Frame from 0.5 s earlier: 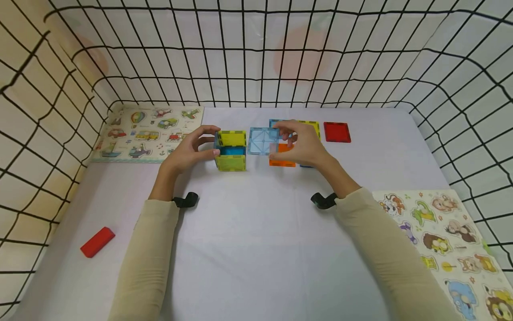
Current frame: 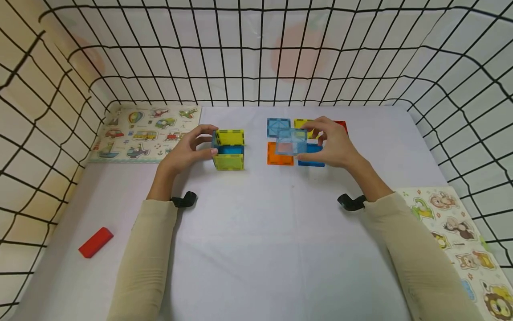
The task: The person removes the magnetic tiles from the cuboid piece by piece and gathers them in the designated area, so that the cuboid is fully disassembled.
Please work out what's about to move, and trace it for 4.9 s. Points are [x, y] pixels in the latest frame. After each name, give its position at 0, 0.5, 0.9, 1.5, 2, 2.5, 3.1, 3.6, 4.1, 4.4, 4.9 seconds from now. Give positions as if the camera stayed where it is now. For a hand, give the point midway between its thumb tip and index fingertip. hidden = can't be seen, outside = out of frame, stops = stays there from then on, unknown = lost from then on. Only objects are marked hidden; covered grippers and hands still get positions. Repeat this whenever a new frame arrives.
light blue square magnetic tile: [291, 142] [320, 149] [337, 151] [343, 154] stops
right hand: [303, 143] [329, 149] [347, 151] [352, 155] [353, 155] [339, 143] [294, 146] [264, 153] [249, 158] [245, 159] [237, 160]

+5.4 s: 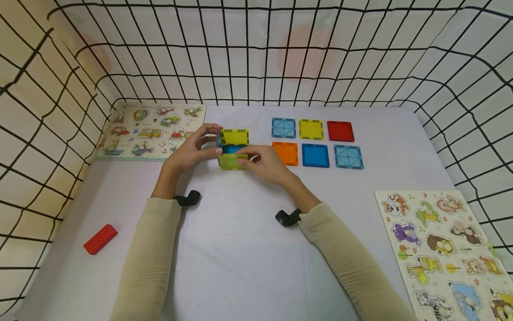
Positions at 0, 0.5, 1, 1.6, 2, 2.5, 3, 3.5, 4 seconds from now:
yellow square magnetic tile: [233, 162] [239, 160] [261, 161] [281, 169] [286, 178] [285, 182] stops
right hand: [240, 159] [249, 160] [270, 157] [290, 165] [290, 175] [290, 183] [290, 181] [286, 159] [268, 146]

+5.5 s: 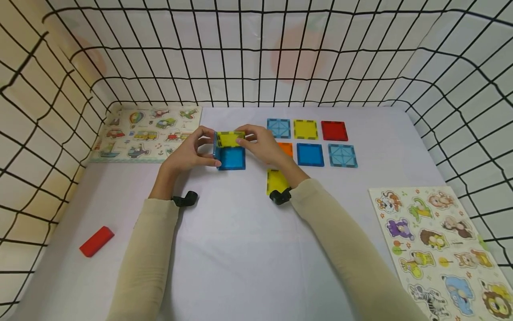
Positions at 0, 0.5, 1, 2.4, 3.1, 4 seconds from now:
yellow square magnetic tile: [232, 139] [235, 138] [247, 136] [313, 171] [315, 181] [314, 183]
right hand: [239, 136] [244, 135] [259, 134] [324, 162] [321, 183] [317, 172]

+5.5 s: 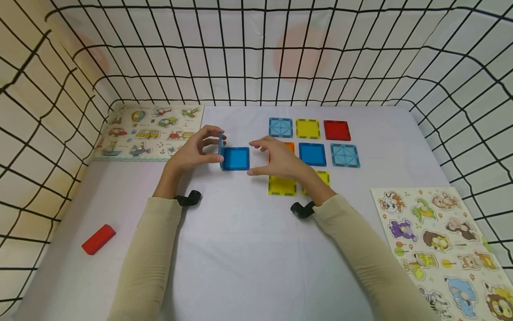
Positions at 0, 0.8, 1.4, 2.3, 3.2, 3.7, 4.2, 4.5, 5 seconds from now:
dark blue square magnetic tile: [236, 159] [236, 159] [236, 160] [257, 157] [321, 169] [343, 179] [349, 184] stops
light blue square magnetic tile: [221, 151] [221, 151] [222, 148] [222, 151] [223, 151] [223, 151] [223, 151] [224, 150] [237, 157]
left hand: [227, 145] [228, 146] [227, 148] [228, 150] [228, 150] [229, 150] [228, 151] [229, 152] [244, 160]
right hand: [252, 159] [241, 157] [240, 160] [259, 158] [322, 170] [342, 180] [348, 185] stops

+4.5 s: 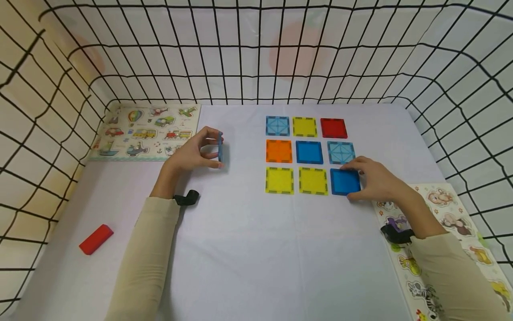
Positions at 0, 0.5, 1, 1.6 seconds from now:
light blue square magnetic tile: [220, 149] [233, 155] [255, 177] [282, 215]
left hand: [226, 151] [241, 158] [265, 180] [290, 215]

